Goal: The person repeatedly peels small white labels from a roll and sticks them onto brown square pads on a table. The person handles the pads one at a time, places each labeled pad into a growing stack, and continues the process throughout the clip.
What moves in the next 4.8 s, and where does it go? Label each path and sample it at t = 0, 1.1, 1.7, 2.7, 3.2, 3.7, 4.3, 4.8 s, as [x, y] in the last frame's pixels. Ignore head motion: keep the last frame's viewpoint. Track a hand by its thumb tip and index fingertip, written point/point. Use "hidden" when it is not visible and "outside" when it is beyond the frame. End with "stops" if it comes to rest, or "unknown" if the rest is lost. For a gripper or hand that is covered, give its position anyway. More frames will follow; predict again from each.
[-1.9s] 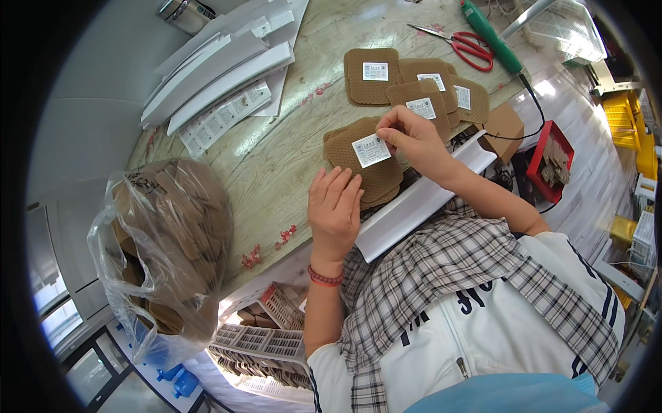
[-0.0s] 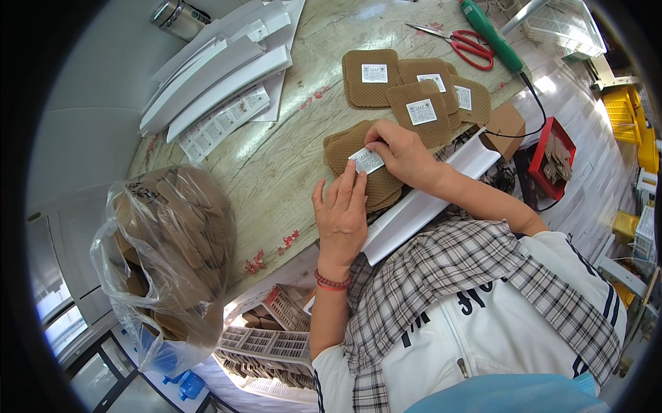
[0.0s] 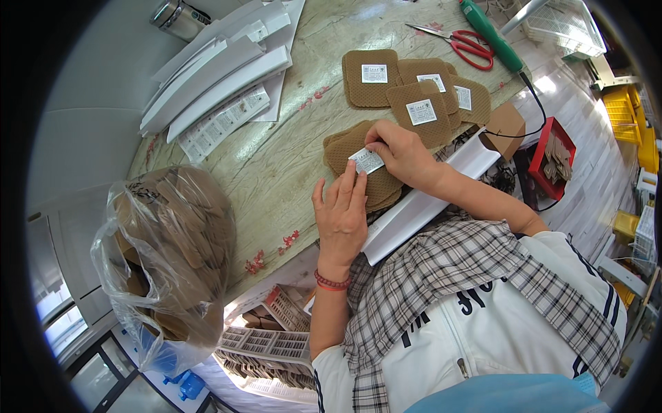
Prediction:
brown square pad: [366, 164] [361, 161] [392, 107] [409, 106] stops
small white label: [366, 159] [361, 159] [393, 106] [410, 102] stops
small white label: hidden hidden [362, 229] [366, 232] [369, 207] [372, 175] stops
curled white label backing sheet: [426, 203] [424, 198] [410, 199] [425, 199] [426, 200] [424, 201] [429, 190] [429, 190]
left hand: [361, 197]/[364, 173] [379, 234]/[373, 216] [354, 246]/[362, 232] [371, 239]/[364, 226] [361, 241]/[361, 229] [361, 232]/[358, 222] [372, 213]/[370, 195] [374, 214]/[370, 193]
right hand: [371, 146]/[373, 140] [366, 133]/[370, 125] [409, 114]/[408, 103] [380, 229]/[379, 225] [398, 255]/[396, 252] [383, 163]/[384, 163] [377, 158]/[379, 157] [377, 159]/[379, 156]

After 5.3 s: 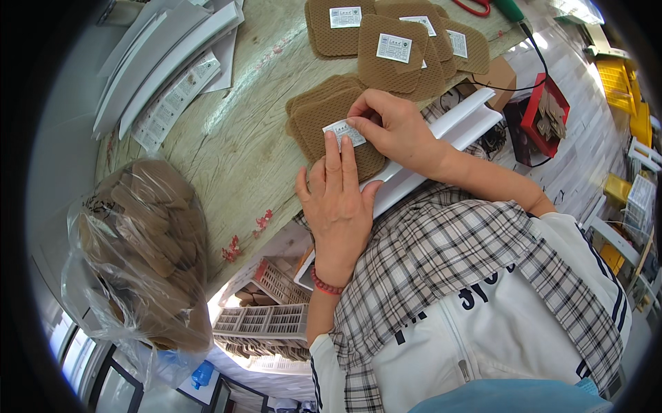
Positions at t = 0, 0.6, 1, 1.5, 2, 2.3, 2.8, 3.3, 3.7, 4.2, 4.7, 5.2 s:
brown square pad: [339, 134] [339, 134] [325, 129] [317, 133] [317, 133] [317, 133] [317, 133] [317, 133] [317, 133] [317, 133] [319, 130] [314, 126]
small white label: [344, 133] [337, 129] [323, 124] [315, 115] [323, 121] [323, 114] [329, 112] [328, 114] [326, 116] [324, 118] [321, 118] [315, 121]
left hand: [373, 185]/[344, 139] [371, 176]/[342, 131] [354, 162]/[331, 123] [297, 145]/[284, 126] [326, 145]/[301, 101] [331, 146]/[302, 102] [335, 147]/[299, 99] [335, 147]/[300, 99] [324, 126]/[298, 98] [325, 129]/[298, 100] [317, 129]/[290, 101] [343, 155]/[325, 114]
right hand: [353, 122]/[358, 116] [362, 101]/[361, 76] [337, 93]/[339, 80] [324, 109]/[326, 98] [331, 114]/[333, 109] [332, 99]/[335, 98] [330, 99]/[334, 98] [330, 101]/[335, 97] [328, 103]/[335, 98] [329, 111]/[332, 95] [336, 93]/[337, 70] [328, 97]/[334, 82]

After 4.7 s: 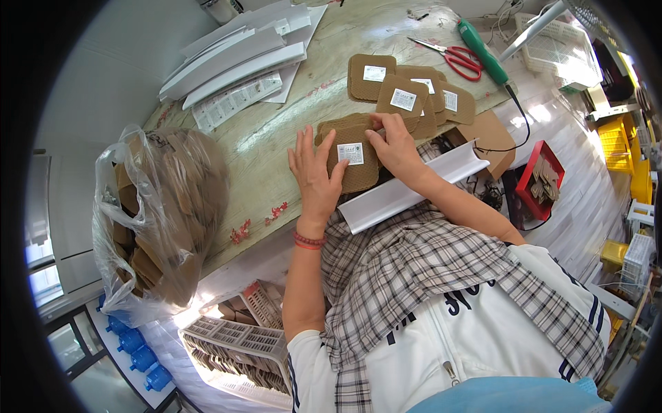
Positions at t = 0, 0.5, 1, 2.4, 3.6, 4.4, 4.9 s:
brown square pad: [350, 158] [345, 156] [355, 143] [409, 109] stops
small white label: [351, 154] [345, 155] [349, 143] [410, 105] stops
curled white label backing sheet: [412, 189] [412, 189] [412, 189] [426, 210] [350, 259] [297, 248] [278, 242]
left hand: [346, 160]/[332, 131] [362, 188]/[356, 149] [366, 220]/[352, 184] [361, 240]/[364, 229] [319, 303]/[319, 306] [309, 256]/[304, 253] [278, 255]/[269, 259]
right hand: [368, 136]/[373, 117] [360, 137]/[368, 127] [377, 122]/[378, 117] [416, 221]/[418, 213] [399, 220]/[397, 215] [404, 206]/[406, 202] [400, 211]/[403, 206]

